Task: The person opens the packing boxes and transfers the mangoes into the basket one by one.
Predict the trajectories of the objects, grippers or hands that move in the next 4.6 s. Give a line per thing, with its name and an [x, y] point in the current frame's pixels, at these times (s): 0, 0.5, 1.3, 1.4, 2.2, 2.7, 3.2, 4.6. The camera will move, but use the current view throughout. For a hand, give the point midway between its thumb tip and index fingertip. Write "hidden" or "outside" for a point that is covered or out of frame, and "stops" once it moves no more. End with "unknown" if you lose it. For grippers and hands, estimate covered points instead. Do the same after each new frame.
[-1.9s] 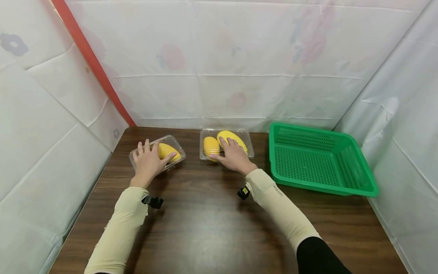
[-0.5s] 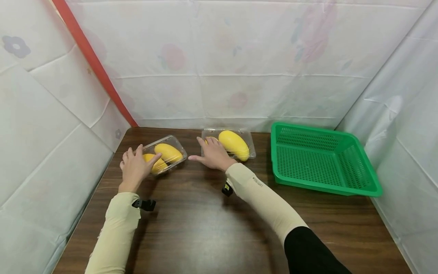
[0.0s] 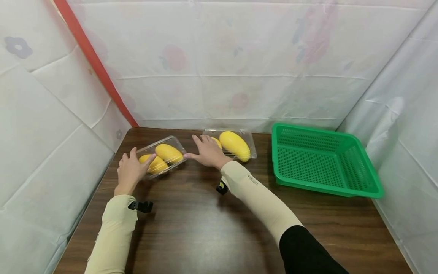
left hand: [137, 151] [132, 152] [131, 151] [130, 152] [129, 155] [129, 155] [128, 156] [128, 150]
right hand: [182, 146] [172, 150] [169, 152] [169, 152] [170, 153] [170, 154] [169, 154] [175, 150]

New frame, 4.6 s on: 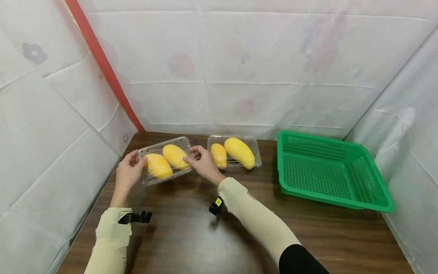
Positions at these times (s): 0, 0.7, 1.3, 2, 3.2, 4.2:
clear plastic clamshell box: [166, 161] [179, 167] [194, 176] [211, 187] [221, 190] [220, 190]
yellow mango: [176, 157] [188, 164] [203, 173] [221, 186] [231, 190] [230, 190]
yellow mango: [159, 166] [169, 171] [184, 178] [201, 189] [212, 191] [211, 191]
left hand: [133, 153] [146, 157] [164, 164] [184, 174] [196, 176] [192, 179]
right hand: [180, 155] [193, 164] [210, 175] [227, 188] [236, 192] [236, 194]

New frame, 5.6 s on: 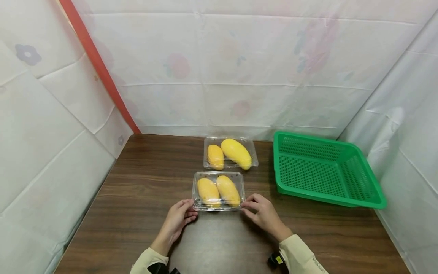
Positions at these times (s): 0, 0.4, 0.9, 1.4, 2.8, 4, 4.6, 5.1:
left hand: [188, 203] [189, 209] [198, 211] [213, 211] [232, 211] [224, 208] [212, 207] [202, 205]

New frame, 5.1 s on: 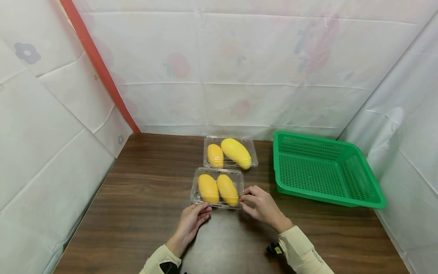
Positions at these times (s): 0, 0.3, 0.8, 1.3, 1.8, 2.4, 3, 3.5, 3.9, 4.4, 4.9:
left hand: [202, 205] [202, 205] [202, 206] [204, 206] [205, 207] [205, 207] [206, 207] [207, 213] [201, 210] [194, 204] [192, 197]
right hand: [235, 204] [235, 206] [230, 208] [225, 207] [217, 206] [213, 205] [211, 200] [217, 183] stops

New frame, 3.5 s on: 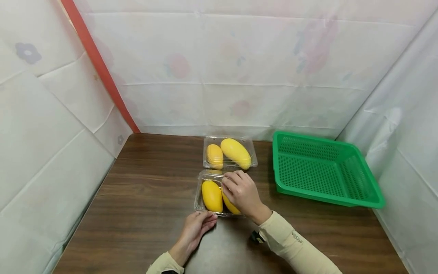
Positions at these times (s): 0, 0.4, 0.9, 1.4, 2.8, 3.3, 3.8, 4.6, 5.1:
left hand: [207, 213] [200, 210] [194, 204] [192, 197] [194, 203] stops
right hand: [217, 183] [216, 185] [216, 185] [217, 184] [223, 151] [223, 149] [224, 154] [225, 164] [225, 170]

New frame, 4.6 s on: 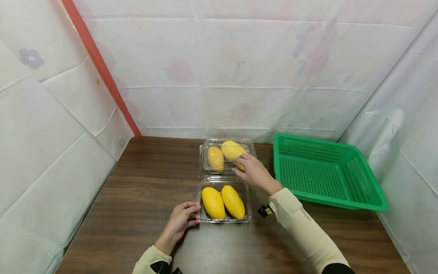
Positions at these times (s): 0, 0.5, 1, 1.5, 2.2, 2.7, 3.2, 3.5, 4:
right hand: [225, 167] [226, 172] [225, 179] [222, 188] [221, 197] [219, 199] stops

